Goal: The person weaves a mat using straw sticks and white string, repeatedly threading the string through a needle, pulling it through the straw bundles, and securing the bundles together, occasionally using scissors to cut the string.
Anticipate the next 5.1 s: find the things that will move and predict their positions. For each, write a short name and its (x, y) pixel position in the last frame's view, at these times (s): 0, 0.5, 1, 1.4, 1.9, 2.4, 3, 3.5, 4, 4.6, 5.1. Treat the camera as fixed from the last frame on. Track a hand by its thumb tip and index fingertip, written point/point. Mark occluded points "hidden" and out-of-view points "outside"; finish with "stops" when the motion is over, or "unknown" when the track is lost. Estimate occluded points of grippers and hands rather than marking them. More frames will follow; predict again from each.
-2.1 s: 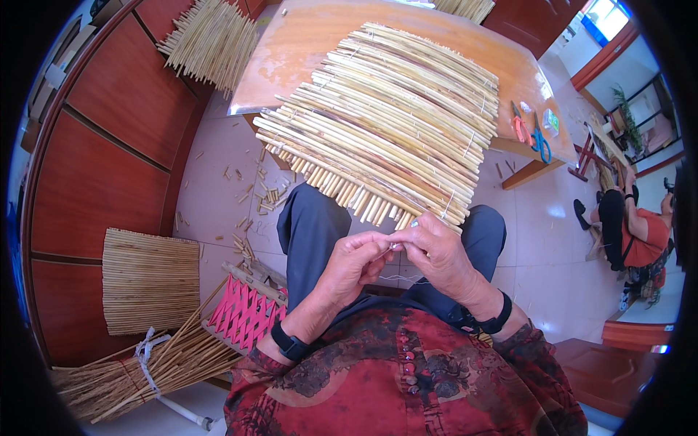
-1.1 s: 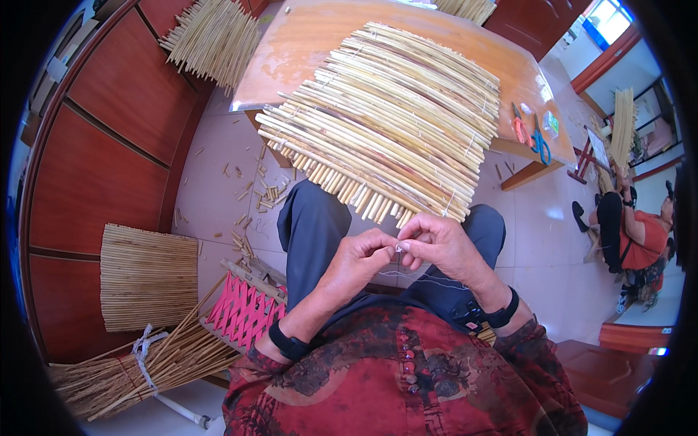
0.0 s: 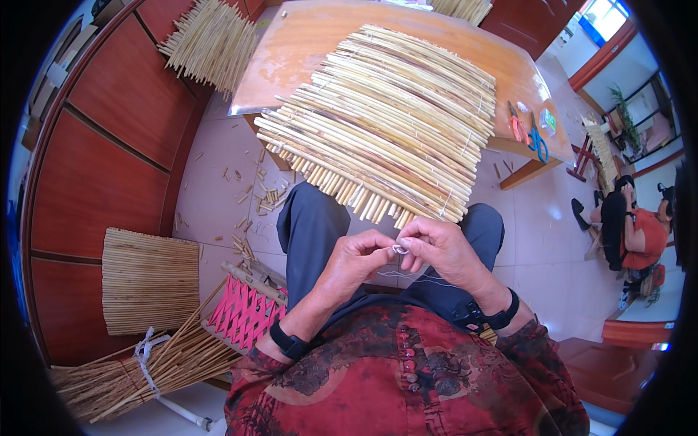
white string: (399, 250) (397, 249) (399, 248) (398, 245) (396, 244) (394, 243) (375, 236) (372, 228) (355, 212) (352, 203) (362, 190)
left hand: (392, 251)/(397, 250) (391, 249)/(395, 251) (390, 250)/(395, 254) (387, 246)/(395, 248) (381, 245)/(388, 247) (380, 246)/(386, 245) (363, 237)/(370, 238) (363, 227)/(368, 229) (344, 214)/(345, 215) (342, 201)/(345, 201) (352, 190)/(356, 193)
right hand: (405, 244)/(401, 245) (405, 247)/(405, 247) (409, 240)/(406, 242) (410, 239)/(408, 241) (411, 236)/(407, 237) (405, 236)/(403, 237) (386, 229)/(384, 229) (378, 223)/(376, 223) (375, 195)/(366, 187) (366, 194)/(361, 188) (368, 193)/(362, 188)

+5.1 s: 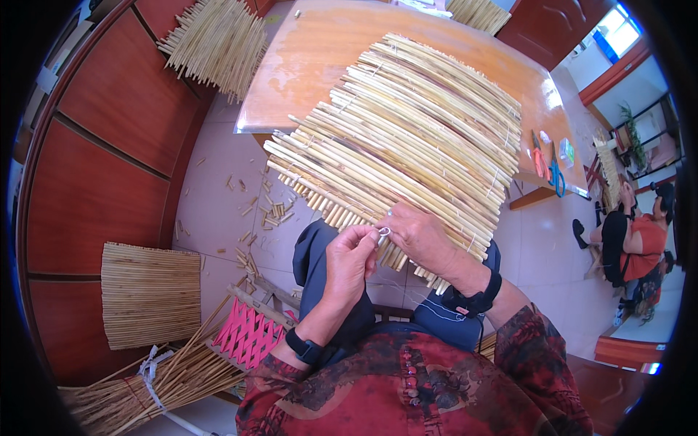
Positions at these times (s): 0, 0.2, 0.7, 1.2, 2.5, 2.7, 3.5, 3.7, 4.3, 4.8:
white string: (384, 232) (383, 233) (386, 230) (390, 230) (392, 233) (390, 232) (395, 237) (396, 237) (401, 242) (406, 241)
left hand: (375, 233)/(378, 236) (375, 232)/(377, 236) (376, 229)/(378, 233) (388, 228)/(389, 232) (383, 238)/(382, 239) (382, 241)/(382, 241) (401, 260)/(402, 260) (402, 262)/(404, 259) (405, 263)/(408, 250) (408, 260)/(412, 245)
right hand: (390, 233)/(384, 228) (389, 233)/(382, 225) (401, 233)/(391, 215) (400, 235)/(397, 224) (402, 236)/(403, 226) (405, 229)/(406, 223) (404, 223)/(407, 220) (404, 223)/(406, 220) unknown

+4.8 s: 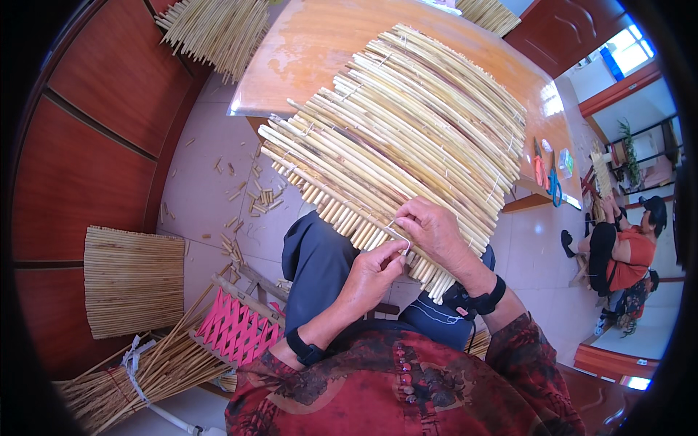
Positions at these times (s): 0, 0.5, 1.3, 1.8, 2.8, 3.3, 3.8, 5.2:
white string: (402, 241) (400, 241) (392, 240) (391, 228) (386, 238) (384, 244) (379, 243) (449, 318)
left hand: (404, 260)/(408, 245) (399, 265)/(404, 252) (379, 261)/(382, 254) (365, 264)/(368, 254) (370, 262)/(377, 262) (382, 262)/(387, 264) (377, 284)/(375, 278) (361, 231)/(362, 226)

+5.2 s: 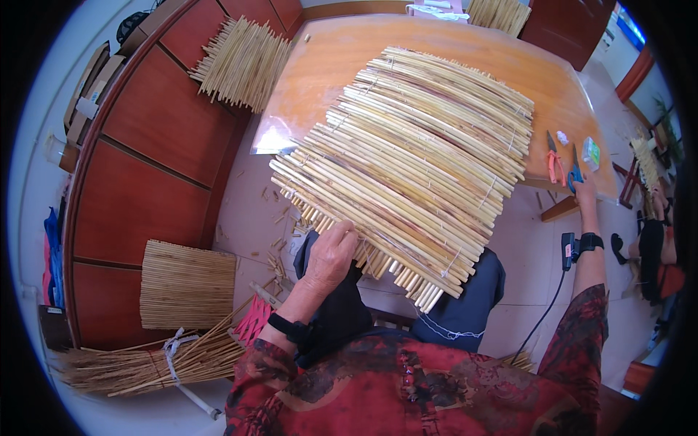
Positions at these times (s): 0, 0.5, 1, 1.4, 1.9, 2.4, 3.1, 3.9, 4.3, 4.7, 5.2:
white string: (447, 331) (445, 331) (371, 236) (372, 236) (369, 233) (357, 233) (445, 329) (445, 329) (445, 329) (431, 327) (370, 302)
blue-handled scissors: (576, 173) (561, 211) (400, 293) (398, 289) (391, 284) (383, 290) (568, 189) (579, 163) stops
left hand: (354, 242)/(353, 238) (363, 247)/(357, 239) (358, 242)/(355, 240) (361, 244)/(360, 240) (361, 245)/(362, 241) (344, 242)/(351, 240) (291, 268)/(291, 259) (318, 270)/(320, 251) (350, 294)/(362, 287) (381, 279)/(384, 268) (374, 322)/(396, 328)
right hand: (574, 182)/(579, 178) (556, 224)/(549, 204) (394, 304)/(395, 291) (391, 297)/(393, 292) (385, 286)/(384, 283) (378, 296)/(380, 284) (566, 198)/(573, 189) (567, 174)/(571, 168) (461, 313)/(465, 296) (425, 353)/(424, 347) (398, 349)/(392, 317)

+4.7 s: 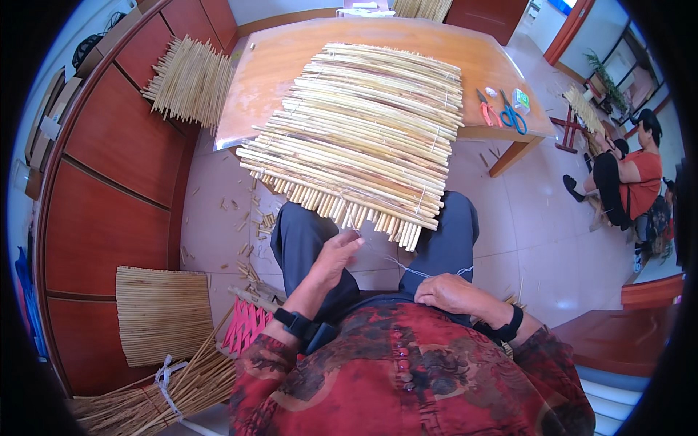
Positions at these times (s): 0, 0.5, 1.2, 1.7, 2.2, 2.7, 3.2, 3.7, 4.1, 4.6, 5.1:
white string: (420, 272) (361, 235) (372, 260) (398, 258) (380, 251) (389, 257) (439, 260) (454, 242) (488, 261) (463, 247) (433, 247)
left hand: (360, 239)/(359, 234) (373, 248)/(392, 255) (228, 210)/(245, 201) (242, 217)/(259, 211) (346, 233)/(368, 224) (387, 253)/(403, 245) (356, 219)/(366, 229) (280, 203)/(288, 214) (461, 243)/(463, 213) (397, 214)/(392, 229) (310, 199)/(314, 215)
right hand: (423, 299)/(420, 295) (400, 281)/(384, 256) (469, 270)/(464, 272) (512, 266)/(512, 266) (370, 263)/(363, 240) (410, 286)/(406, 290) (488, 267)/(484, 270) (531, 253)/(527, 257) (509, 249)/(500, 254) (474, 271)/(467, 245) (470, 272)/(467, 267)

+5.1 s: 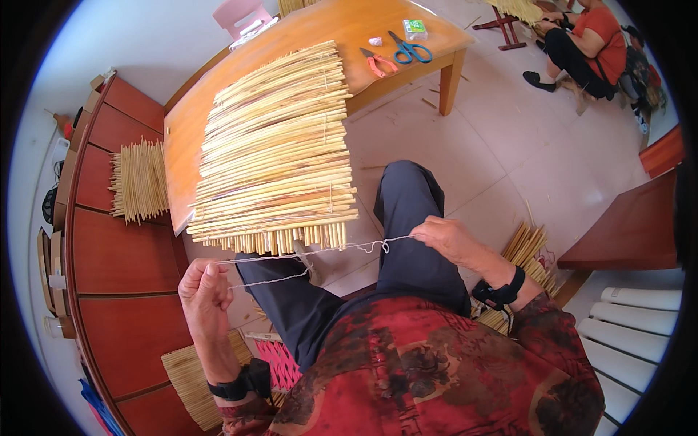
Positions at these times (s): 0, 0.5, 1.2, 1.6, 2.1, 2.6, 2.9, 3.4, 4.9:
white string: (344, 247) (338, 241) (351, 249) (354, 248) (358, 250) (358, 240) (353, 247) (360, 217) (398, 264)
left hand: (205, 265)/(216, 273) (171, 271)/(180, 275) (148, 279)/(156, 278) (144, 288)/(151, 288) (134, 288)/(140, 286) (136, 284)/(144, 283) (194, 257)/(203, 266) (313, 225)/(315, 232) (349, 290)/(352, 287)
right hand: (426, 241)/(421, 237) (450, 222)/(445, 220) (476, 226)/(472, 226) (484, 216)/(481, 218) (495, 219)/(491, 219) (515, 207)/(515, 205) (523, 204)/(522, 198) (391, 217)/(378, 214) (457, 225)/(458, 248)

